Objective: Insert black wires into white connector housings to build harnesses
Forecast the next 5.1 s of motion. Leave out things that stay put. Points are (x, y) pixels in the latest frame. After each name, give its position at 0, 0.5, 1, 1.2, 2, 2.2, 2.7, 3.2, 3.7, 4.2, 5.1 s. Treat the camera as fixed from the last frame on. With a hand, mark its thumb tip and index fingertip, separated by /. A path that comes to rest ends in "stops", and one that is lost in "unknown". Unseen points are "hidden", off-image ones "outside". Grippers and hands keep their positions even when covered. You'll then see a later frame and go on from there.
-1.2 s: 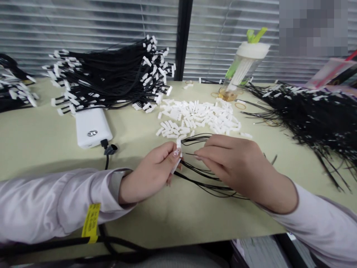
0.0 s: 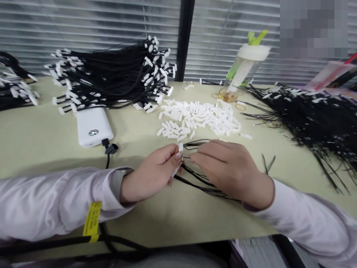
black wire harness with white connectors: (192, 170) (196, 156) (198, 157) (198, 157) (197, 157) (197, 152) (190, 152) (188, 153) (188, 153) (190, 147) (193, 149)
left hand: (186, 153)/(180, 167) (176, 143)/(174, 153) (177, 144)/(175, 155) (177, 144)/(175, 156) (177, 144)/(175, 155) (175, 143)/(173, 152) (176, 143)/(174, 155) (175, 144)/(174, 156) (175, 145)/(174, 157) (179, 152)/(177, 162) (181, 152)/(177, 162)
right hand: (197, 163)/(194, 164) (227, 150)/(244, 160) unknown

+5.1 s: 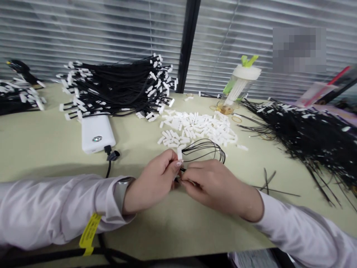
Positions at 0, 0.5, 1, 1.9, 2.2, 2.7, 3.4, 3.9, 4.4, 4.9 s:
black wire harness with white connectors: (192, 158) (200, 173) (201, 174) (195, 176) (195, 177) (194, 175) (188, 161) (188, 161) (189, 158) (190, 158)
left hand: (182, 160)/(177, 170) (182, 157)/(177, 168) (181, 157)/(177, 168) (183, 162)/(179, 173) (183, 162)/(179, 174) (184, 160)/(179, 172) (178, 154)/(175, 162) (180, 158)/(178, 166) stops
right hand: (185, 182)/(187, 187) (279, 119)/(272, 110) (223, 146)/(217, 149) (191, 164)/(203, 177) (190, 164)/(205, 176) (188, 160)/(193, 169) (194, 174)/(202, 190) (188, 178)/(187, 191) (188, 181)/(189, 192) (184, 180)/(190, 193)

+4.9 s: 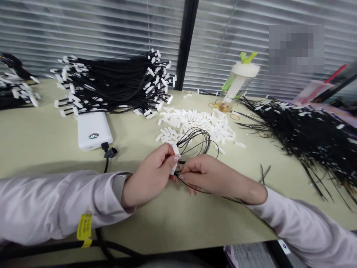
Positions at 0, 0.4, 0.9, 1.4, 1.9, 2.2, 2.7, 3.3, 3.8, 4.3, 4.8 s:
black wire harness with white connectors: (188, 155) (188, 155) (188, 155) (198, 162) (194, 169) (193, 169) (193, 174) (193, 157) (189, 154) (189, 154) (197, 163)
left hand: (179, 156)/(176, 164) (180, 156)/(176, 164) (179, 156)/(175, 163) (178, 153)/(177, 162) (180, 154)/(179, 164) (181, 154)/(178, 165) (184, 159)/(181, 168) (175, 149)/(173, 157) (181, 155)/(178, 163) (180, 154)/(178, 163) (178, 152)/(176, 162)
right hand: (183, 176)/(188, 189) (181, 173)/(183, 186) (185, 174)/(184, 184) (280, 112)/(272, 100) (202, 159)/(199, 163) (202, 159)/(199, 163) (197, 164)/(193, 168) (213, 172)/(225, 184) (188, 173)/(187, 182) (186, 176)/(186, 181) (266, 113)/(261, 102)

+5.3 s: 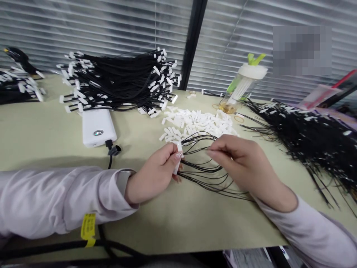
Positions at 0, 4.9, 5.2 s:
black wire harness with white connectors: (198, 166) (185, 152) (187, 167)
left hand: (182, 153)/(181, 162) (162, 143)/(160, 152) (166, 152)/(164, 162)

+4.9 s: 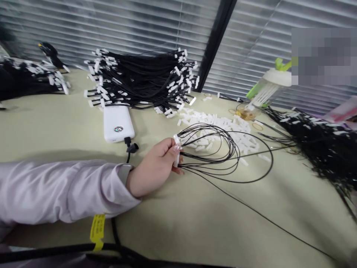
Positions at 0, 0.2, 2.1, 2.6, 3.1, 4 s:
black wire harness with white connectors: (208, 158) (210, 174) (205, 188) (206, 191) (206, 193) (206, 161)
left hand: (183, 146)/(181, 155) (188, 156)/(185, 167) (197, 170)/(193, 182) (198, 175)/(195, 187) (199, 177)/(197, 186) (188, 154)/(186, 160)

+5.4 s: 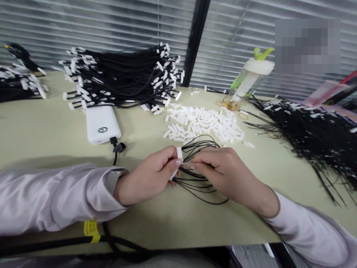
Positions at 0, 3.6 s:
left hand: (182, 162)/(180, 170) (180, 187)/(198, 166)
right hand: (192, 165)/(191, 171) (300, 111)/(300, 109)

